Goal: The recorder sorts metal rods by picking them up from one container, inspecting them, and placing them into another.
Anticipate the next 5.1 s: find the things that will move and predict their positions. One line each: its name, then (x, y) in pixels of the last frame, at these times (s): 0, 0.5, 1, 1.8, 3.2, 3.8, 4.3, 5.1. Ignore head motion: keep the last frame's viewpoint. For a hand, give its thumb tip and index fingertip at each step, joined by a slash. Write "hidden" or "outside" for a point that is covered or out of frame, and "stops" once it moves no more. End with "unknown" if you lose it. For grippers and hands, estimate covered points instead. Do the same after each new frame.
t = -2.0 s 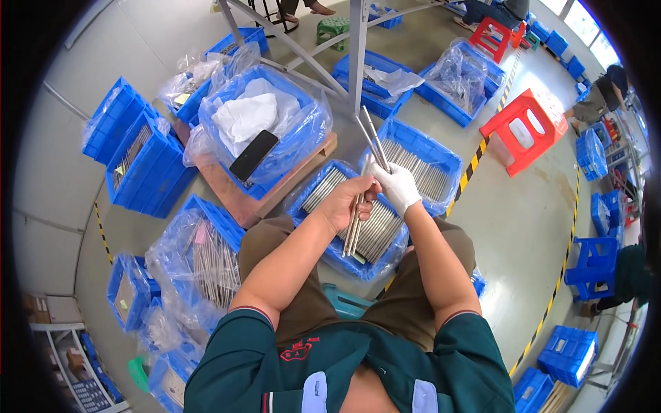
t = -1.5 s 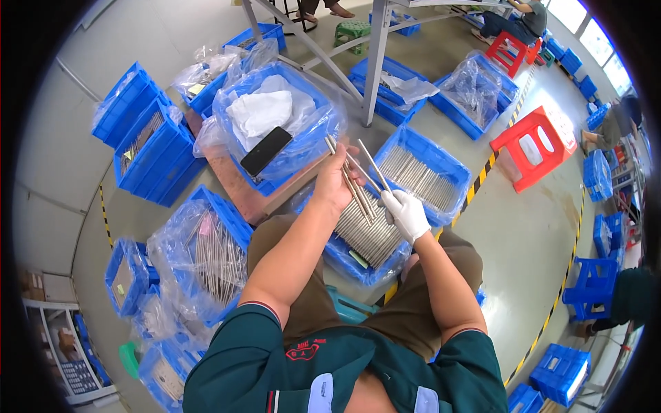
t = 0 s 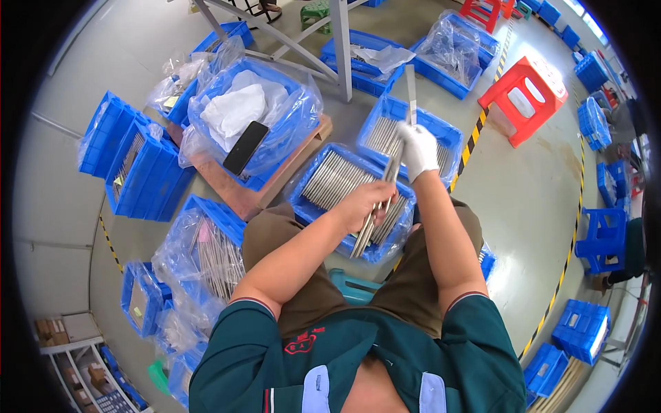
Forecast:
bunch of metal rods: (378, 201) (360, 195) (339, 166) (351, 174) (353, 178) (367, 197) (362, 198) (401, 194)
left hand: (392, 185)/(393, 199) (355, 153)/(369, 173) (325, 131)/(340, 139) (348, 142)/(359, 151) (359, 148)/(368, 157) (387, 180)/(384, 194) (364, 167)/(369, 184) (377, 175)/(380, 187)
right hand: (400, 127)/(400, 134) (369, 152)/(373, 161) (383, 167)/(378, 169) (368, 164)/(363, 152) (365, 150)/(358, 149) (385, 136)/(386, 149) (399, 141)/(397, 153) (412, 152)/(408, 160)

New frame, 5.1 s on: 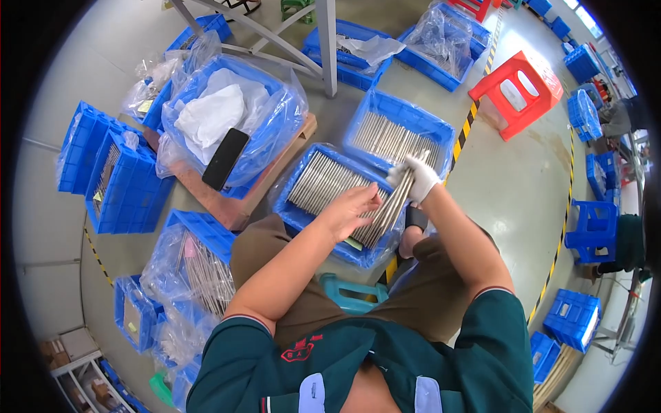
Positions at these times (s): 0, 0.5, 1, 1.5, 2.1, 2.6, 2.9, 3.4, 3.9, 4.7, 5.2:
bunch of metal rods: (396, 200) (420, 136) (388, 148) (392, 147) hidden hidden hidden hidden hidden hidden hidden
bunch of metal rods: hidden hidden hidden hidden hidden hidden hidden hidden (356, 194) (361, 205) (349, 178)
small metal ring gauge: hidden hidden (342, 186) (342, 182) (335, 185) (322, 175) (300, 172) (260, 169) (260, 170) (282, 165) hidden
left hand: (373, 187)/(377, 200) (352, 184)/(359, 199) (341, 184)/(350, 191) (341, 177)/(351, 189) (334, 180)/(344, 193) (317, 167)/(331, 183) (289, 166)/(306, 180) (245, 164)/(268, 174) (246, 166)/(269, 175) (268, 159)/(290, 173) (259, 147)/(277, 153)
right hand: (407, 155)/(403, 163) (434, 115)/(429, 122) (384, 137)/(384, 138) (397, 146)/(401, 148) (384, 146)/(387, 148) (381, 134)/(385, 137) (363, 190)/(365, 188) (342, 206)/(350, 206) (350, 206)/(355, 207) (353, 205)/(356, 209) (345, 185)/(350, 191)

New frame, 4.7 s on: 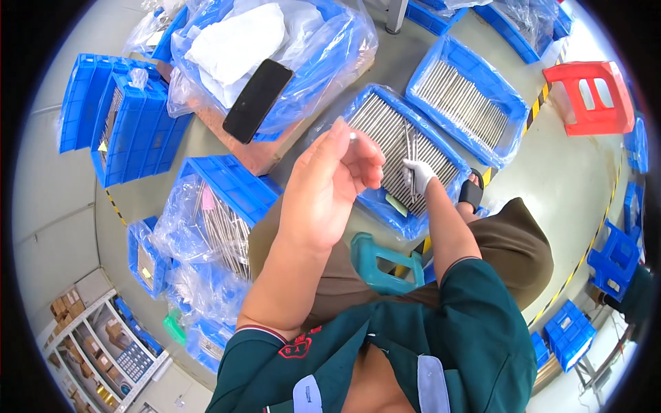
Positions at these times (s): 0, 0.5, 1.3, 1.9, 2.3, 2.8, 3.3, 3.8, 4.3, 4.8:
bunch of metal rods: (412, 163) (419, 144) (480, 152) (484, 160) (489, 154) (537, 147) (547, 152) (509, 153) (479, 146) (473, 155)
left hand: (330, 123)/(364, 150) (311, 94)/(338, 105) (427, 112)/(444, 120) (434, 122)/(447, 137) (451, 145)/(461, 152) (473, 173)/(472, 195) (487, 207)/(476, 232) (475, 188)/(477, 211) (415, 117)/(425, 134) (440, 125)/(453, 139)
right hand: (404, 161)/(406, 166) (413, 151)/(418, 160) (466, 174)/(467, 172) (465, 188)/(464, 182) (472, 183)/(469, 182) (516, 134)/(507, 145) (528, 123)/(525, 133) (482, 142)/(479, 152) (468, 157)/(463, 159) (463, 167)/(459, 165)

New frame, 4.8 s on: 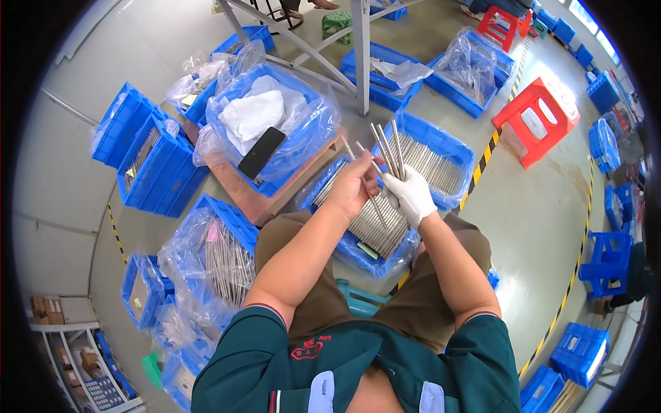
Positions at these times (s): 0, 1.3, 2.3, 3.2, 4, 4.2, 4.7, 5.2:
bunch of metal rods: (393, 167) (392, 172) (429, 163) (366, 183) (365, 184) (365, 182) (368, 178) (389, 224)
left hand: (366, 152)/(379, 162) (376, 158)/(386, 165) (378, 176)/(383, 195) (342, 145)/(356, 154) (353, 151)/(365, 159) (357, 151)/(368, 157) (370, 159)/(377, 168) (402, 206)/(400, 223)
right hand: (385, 175)/(385, 177) (388, 166)/(388, 176) (426, 141)/(425, 157) (387, 181)/(387, 190) (379, 182)/(378, 190) (381, 182)/(380, 191) (393, 163)/(391, 175) (441, 131)/(440, 141)

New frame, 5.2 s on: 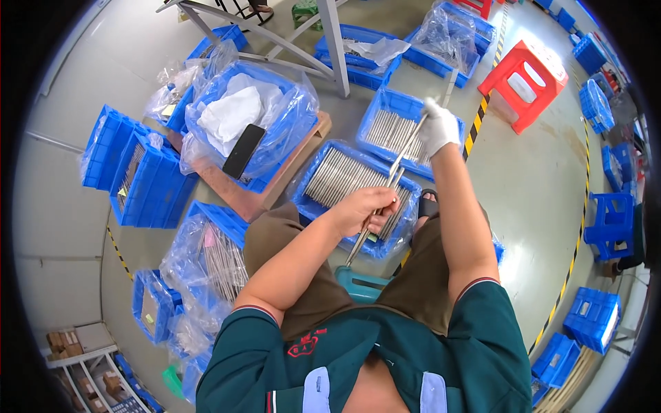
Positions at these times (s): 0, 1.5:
bunch of metal rods: (378, 206) (345, 169)
left hand: (389, 186)/(389, 204) (338, 137)/(352, 144)
right hand: (422, 104)/(422, 114) (362, 156)/(358, 157)

